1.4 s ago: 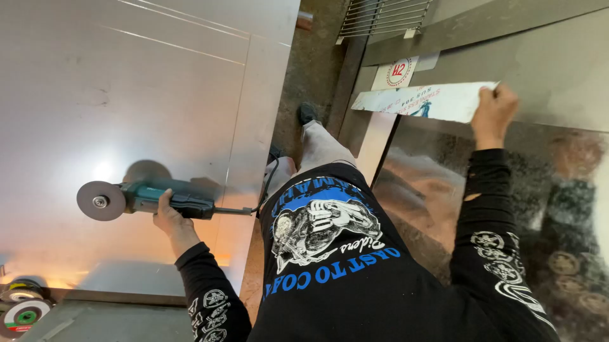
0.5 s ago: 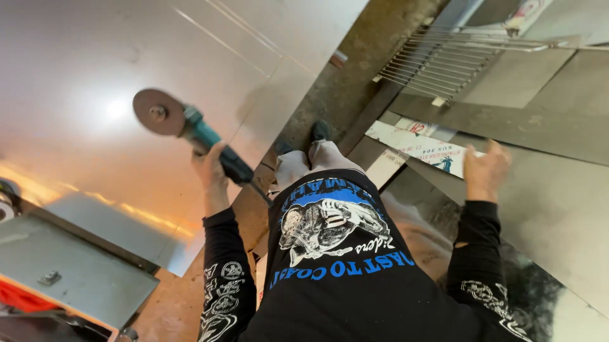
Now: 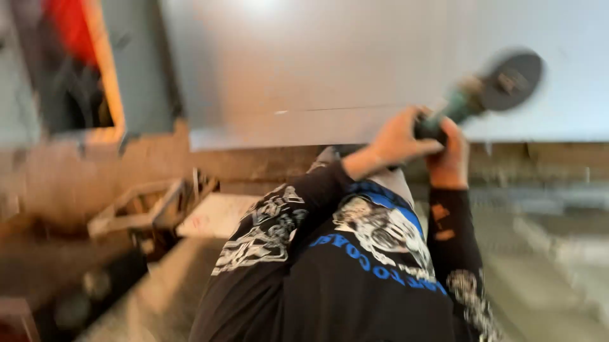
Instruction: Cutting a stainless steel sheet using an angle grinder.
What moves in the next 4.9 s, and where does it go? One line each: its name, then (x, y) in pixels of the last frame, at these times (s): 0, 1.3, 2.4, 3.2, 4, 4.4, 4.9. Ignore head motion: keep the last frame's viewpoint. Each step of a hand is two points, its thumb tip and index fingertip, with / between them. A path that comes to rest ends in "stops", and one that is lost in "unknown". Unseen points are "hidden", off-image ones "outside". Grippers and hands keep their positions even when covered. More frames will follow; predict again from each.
teal corded angle grinder: (462, 103) (518, 131) (325, 77) (425, 31) (362, 58) stops
left hand: (437, 147)/(428, 115) (357, 104)/(371, 107) (351, 151)/(355, 131) (287, 163)/(287, 176) (320, 140)/(310, 126) stops
right hand: (448, 121)/(434, 117) (506, 157)/(488, 145) (326, 106)/(327, 106) (450, 67)/outside (399, 65)/(355, 41) stops

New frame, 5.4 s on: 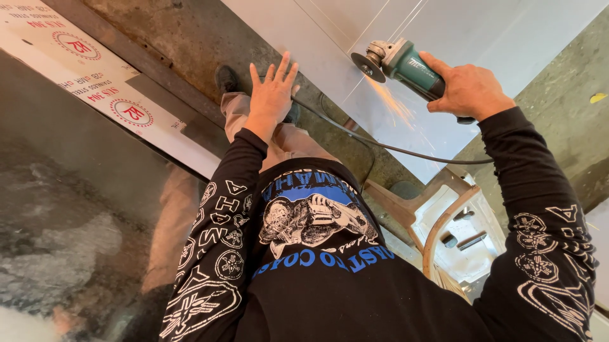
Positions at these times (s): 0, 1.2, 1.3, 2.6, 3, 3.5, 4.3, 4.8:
teal corded angle grinder: (413, 71) (406, 64) (408, 65) (410, 68) (400, 60) (406, 65) (411, 71) (412, 72)
left hand: (295, 85)/(296, 64) (313, 91)/(313, 75) stops
right hand: (432, 108)/(424, 52) (422, 102)/(416, 44) (426, 104)/(419, 48) (427, 107)/(422, 51) (415, 99)/(411, 42) (421, 106)/(417, 48) (426, 109)/(420, 54) (426, 113)/(419, 57)

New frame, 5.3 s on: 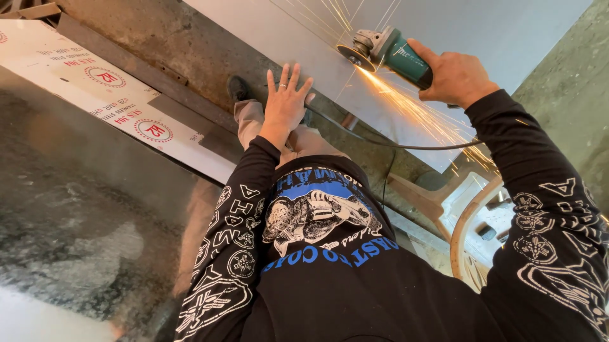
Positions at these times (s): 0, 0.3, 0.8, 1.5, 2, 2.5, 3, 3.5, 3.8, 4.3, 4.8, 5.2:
teal corded angle grinder: (403, 59) (404, 61) (405, 61) (406, 60) (399, 59) (374, 41) (390, 54) (397, 57) (389, 52) (355, 22) (331, 11) (362, 30)
left hand: (310, 93)/(311, 79) (309, 94)/(311, 79) (310, 94)/(311, 80) (311, 94)/(311, 79) (308, 95)/(311, 79) (309, 95)/(309, 80) (308, 96)/(310, 82) (305, 95)/(310, 80) (308, 97)/(306, 85) (296, 98)/(290, 88) (295, 92)/(289, 69) (296, 91)/(293, 70)
right hand: (422, 98)/(411, 41) (422, 98)/(411, 42) (424, 98)/(413, 43) (424, 100)/(413, 42) (418, 96)/(408, 39) (395, 78)/(382, 18) (411, 91)/(398, 34) (417, 94)/(405, 38) (411, 89)/(399, 30) (379, 60)/outside (360, 49)/outside (385, 67)/(371, 5)

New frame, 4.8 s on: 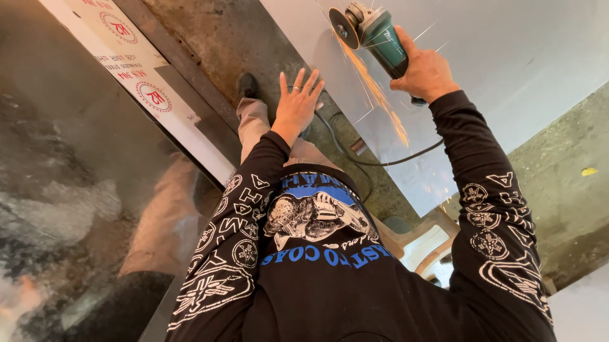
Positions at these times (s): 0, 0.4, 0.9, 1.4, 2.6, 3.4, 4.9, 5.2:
teal corded angle grinder: (383, 44) (402, 70) (417, 93) (423, 103) (404, 76) (415, 94) (374, 26) (389, 50)
right hand: (395, 85)/(400, 24) (411, 108)/(418, 52) (424, 131)/(434, 77) (430, 141)/(439, 90) (412, 114)/(420, 58) (426, 131)/(432, 77) (385, 69)/(390, 5) (399, 90)/(405, 29)

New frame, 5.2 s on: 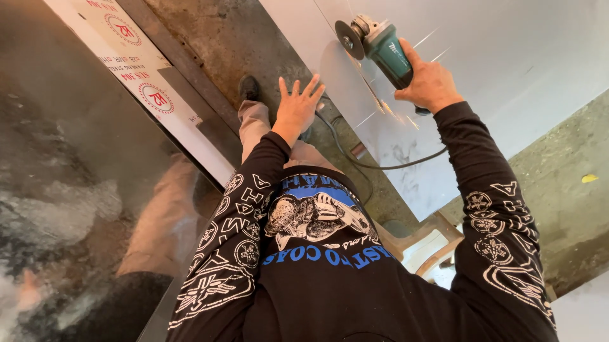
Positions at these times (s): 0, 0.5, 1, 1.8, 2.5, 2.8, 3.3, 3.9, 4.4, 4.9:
teal corded angle grinder: (388, 56) (411, 93) (410, 88) (414, 86) (375, 34) (358, 4) (387, 46) (409, 80) (404, 75) (398, 69)
right hand: (397, 96)/(404, 37) (421, 129)/(427, 77) (420, 125)/(426, 73) (423, 124)/(427, 72) (386, 75)/(391, 14) (372, 50)/outside (397, 86)/(404, 24) (419, 115)/(425, 60) (415, 112)/(421, 56) (411, 107)/(417, 51)

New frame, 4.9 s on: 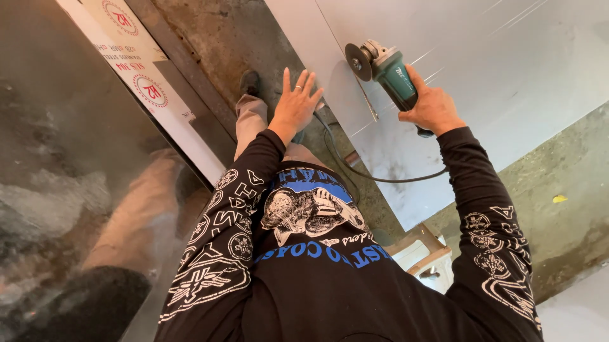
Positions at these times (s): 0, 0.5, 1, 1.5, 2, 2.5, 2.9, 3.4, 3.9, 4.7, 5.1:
teal corded angle grinder: (393, 79) (369, 42) (380, 58) (400, 98) (399, 96) (389, 79) (384, 70) (393, 86) (390, 82) (378, 52) (386, 75)
right hand: (403, 117)/(411, 64) (378, 82)/(385, 22) (388, 97)/(397, 40) (407, 134)/(415, 83) (405, 132)/(412, 80) (396, 116)/(404, 61) (393, 109)/(400, 53) (400, 123)/(409, 69) (398, 120)/(406, 65) (386, 92)/(393, 35) (394, 113)/(402, 58)

